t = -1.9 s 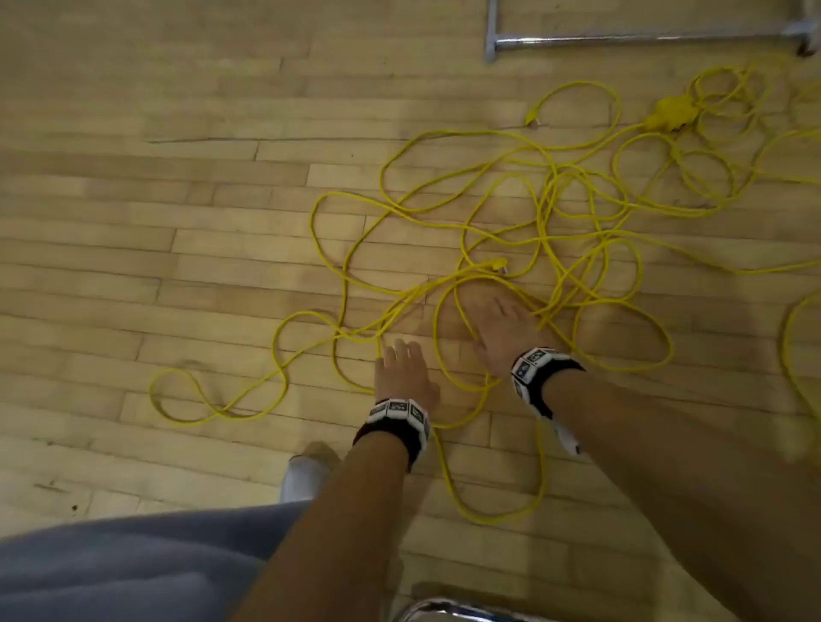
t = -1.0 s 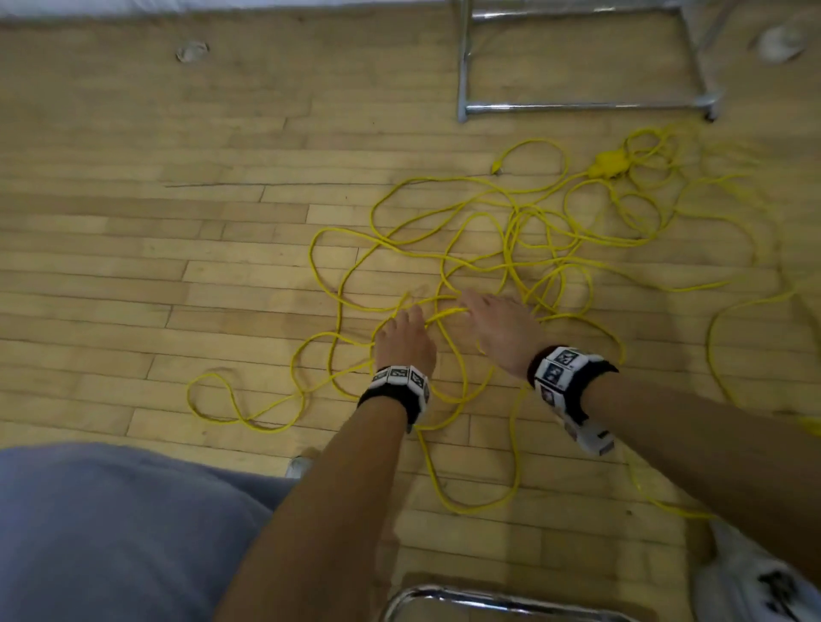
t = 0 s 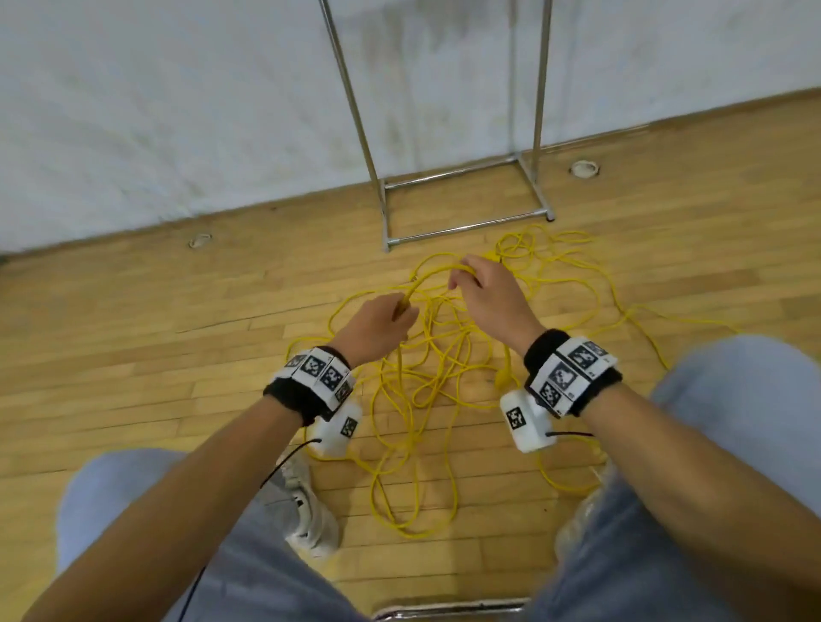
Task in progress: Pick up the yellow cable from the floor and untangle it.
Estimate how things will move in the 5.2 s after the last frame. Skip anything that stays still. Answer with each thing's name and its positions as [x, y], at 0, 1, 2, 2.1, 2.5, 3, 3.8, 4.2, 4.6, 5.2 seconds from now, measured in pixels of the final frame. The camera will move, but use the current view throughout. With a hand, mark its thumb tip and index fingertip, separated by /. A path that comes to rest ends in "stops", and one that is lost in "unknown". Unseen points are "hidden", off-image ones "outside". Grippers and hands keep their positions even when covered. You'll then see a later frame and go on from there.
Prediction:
yellow extension cable: [443, 314] [405, 318] [441, 347] [443, 352] [444, 355] [436, 363] [431, 352] [428, 356] [438, 350] [440, 351]
left hand: [415, 306]/[402, 327] [366, 269]/[376, 286] [393, 318]/[403, 310] [398, 319]/[409, 312] [429, 338]/[410, 361] [441, 343]/[420, 362] [410, 348]/[390, 356] [420, 360]/[406, 359] [401, 347]/[397, 371] [387, 340]/[386, 342]
right hand: [458, 273]/[454, 292] [430, 282]/[426, 301] [466, 300]/[481, 310] [458, 342]/[469, 351] [471, 331]/[460, 346] [446, 329]/[445, 353] [442, 360]/[438, 372] [427, 373]/[431, 382] [493, 320]/[487, 322] [534, 354]/[532, 350]

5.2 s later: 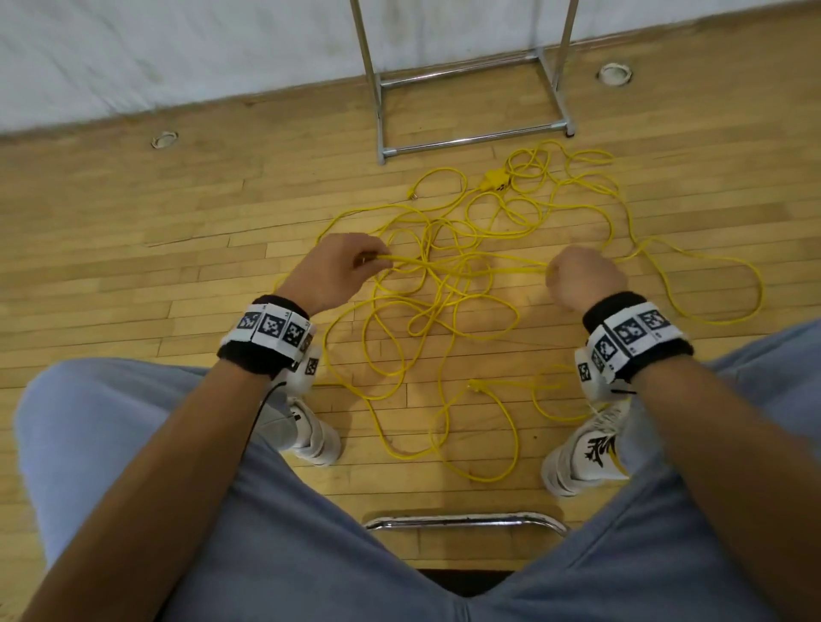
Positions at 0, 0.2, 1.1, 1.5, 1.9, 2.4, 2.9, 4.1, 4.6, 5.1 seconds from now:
yellow extension cable: [449, 276] [436, 283] [420, 313] [456, 311] [418, 325] [445, 313] [422, 314] [427, 323] [480, 322] [458, 283]
left hand: [389, 260]/[388, 263] [408, 268]/[412, 263] [352, 221]/[368, 229] [446, 350]/[454, 362] [382, 260]/[404, 255] [437, 320]/[447, 325] [405, 269]/[443, 298] [430, 268]/[444, 274] [446, 337]/[456, 352] [445, 266]/[456, 289]
right hand: [553, 284]/[551, 280] [438, 321]/[428, 302] [436, 407]/[450, 406] [467, 263]/[452, 270] [426, 363]/[418, 348] [462, 275]/[431, 281] [415, 326]/[404, 334] [432, 366]/[435, 372] [484, 254]/[470, 264] [478, 306]/[458, 296]

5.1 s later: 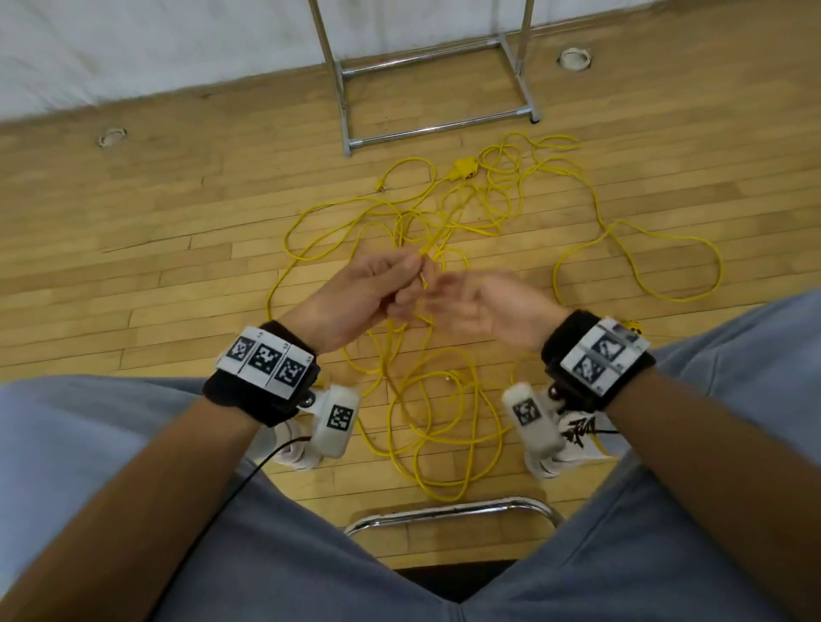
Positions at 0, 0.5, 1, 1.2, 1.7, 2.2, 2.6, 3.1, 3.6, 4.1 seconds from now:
yellow extension cable: [430, 276] [405, 313] [450, 320] [459, 327] [419, 313] [418, 308] [431, 304] [417, 309] [437, 318] [414, 320]
left hand: [415, 259]/[427, 282] [400, 262]/[430, 289] [424, 356]/[427, 368] [420, 375]/[433, 382] [401, 270]/[398, 277] [403, 311]/[419, 323] [379, 336]/[380, 348] [407, 282]/[410, 305] [386, 274]/[383, 299] [391, 267]/[374, 296]
right hand: [451, 298]/[431, 289] [405, 316]/[396, 325] [485, 251]/[463, 260] [462, 245]/[448, 248] [417, 376]/[396, 375] [428, 294]/[419, 299] [485, 241]/[481, 234] [417, 275]/[421, 240] [491, 236]/[476, 227] [389, 324]/[389, 280]

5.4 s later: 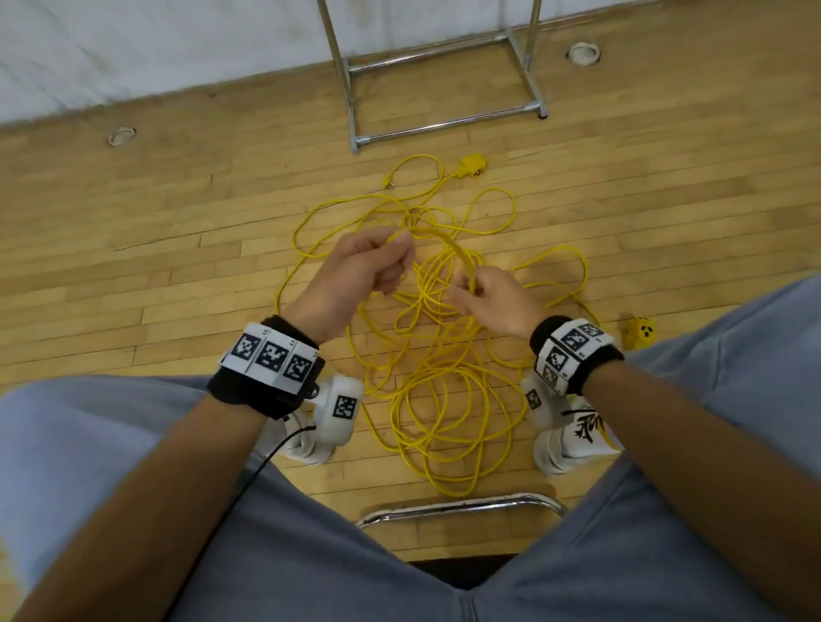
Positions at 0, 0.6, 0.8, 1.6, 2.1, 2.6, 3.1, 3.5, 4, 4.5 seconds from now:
yellow extension cable: [439, 321] [444, 321] [452, 324] [443, 325] [447, 318] [433, 314] [460, 326] [430, 391] [445, 346] [471, 340]
left hand: [401, 233]/[401, 262] [393, 301]/[383, 288] [393, 337]/[401, 309] [422, 225]/[441, 237] [340, 244]/[367, 256] [377, 235]/[418, 267] [440, 332]/[415, 358] [387, 249]/[430, 283] [433, 275]/[429, 294] [423, 257]/[454, 291]
right hand: [454, 293]/[464, 307] [513, 171]/[497, 186] [520, 190]/[516, 193] [463, 267]/[435, 234] [517, 238]/[525, 230] [397, 396]/[387, 403] [523, 233]/[494, 243] [386, 359]/[388, 362] [490, 263]/[460, 272] [455, 257]/[446, 241]

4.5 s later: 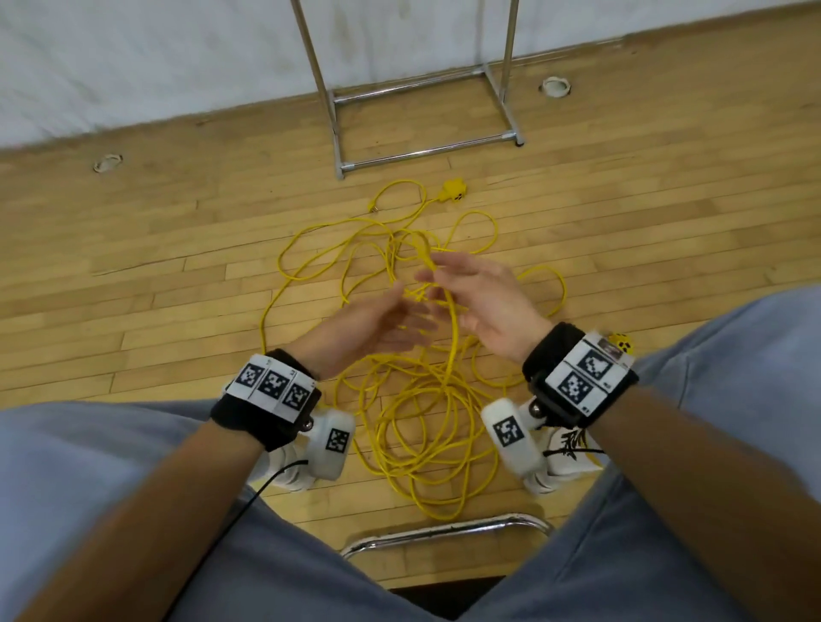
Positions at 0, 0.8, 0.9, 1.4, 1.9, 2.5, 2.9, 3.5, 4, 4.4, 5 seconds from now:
yellow extension cable: [449, 359] [436, 358] [435, 357] [391, 366] [437, 366] [395, 375] [432, 374] [415, 370] [432, 371] [415, 370] [431, 363]
left hand: [401, 280]/[431, 311] [428, 371]/[431, 394] [418, 389]/[429, 405] [392, 275]/[411, 282] [413, 396]/[424, 408] [372, 262]/[392, 270] [424, 408]/[433, 425] [367, 270]/[389, 280] [422, 388]/[432, 399] [373, 259]/[405, 273] [421, 351]/[435, 357]
right hand: [431, 279]/[422, 264] [484, 265]/[467, 272] [472, 263]/[464, 266] [402, 389]/[399, 385] [450, 281]/[447, 286] [412, 346]/[399, 349] [447, 274]/[436, 276] [424, 369]/[407, 356] [454, 253]/[441, 251] [405, 355]/[402, 348] [450, 255]/[437, 255]

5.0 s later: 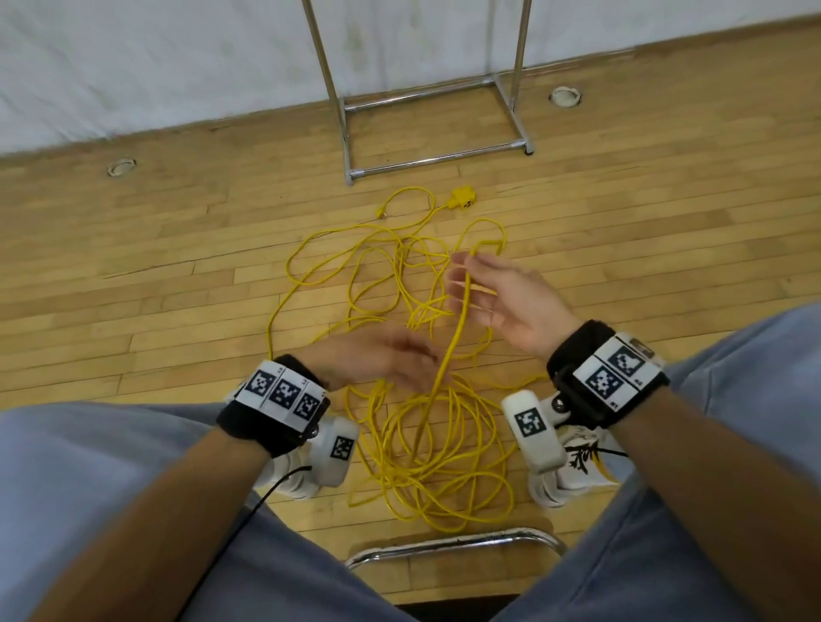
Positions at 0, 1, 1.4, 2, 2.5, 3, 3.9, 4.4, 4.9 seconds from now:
yellow extension cable: [441, 372] [455, 361] [437, 354] [449, 349] [428, 330] [456, 317] [431, 336] [415, 338] [424, 341]
left hand: [432, 360]/[446, 365] [428, 299]/[447, 316] [409, 263]/[424, 258] [387, 219]/[424, 240] [418, 153]/[439, 176] [444, 238]/[459, 252] [441, 262]/[460, 277] [394, 190]/[407, 192] [433, 294]/[438, 288]
right hand: [462, 262]/[450, 262] [457, 257]/[444, 250] [433, 339]/[423, 336] [431, 277]/[426, 255] [439, 211]/[419, 199] [440, 156]/[425, 169] [477, 166]/[460, 169] [403, 265]/[389, 261] [468, 172]/[455, 167]

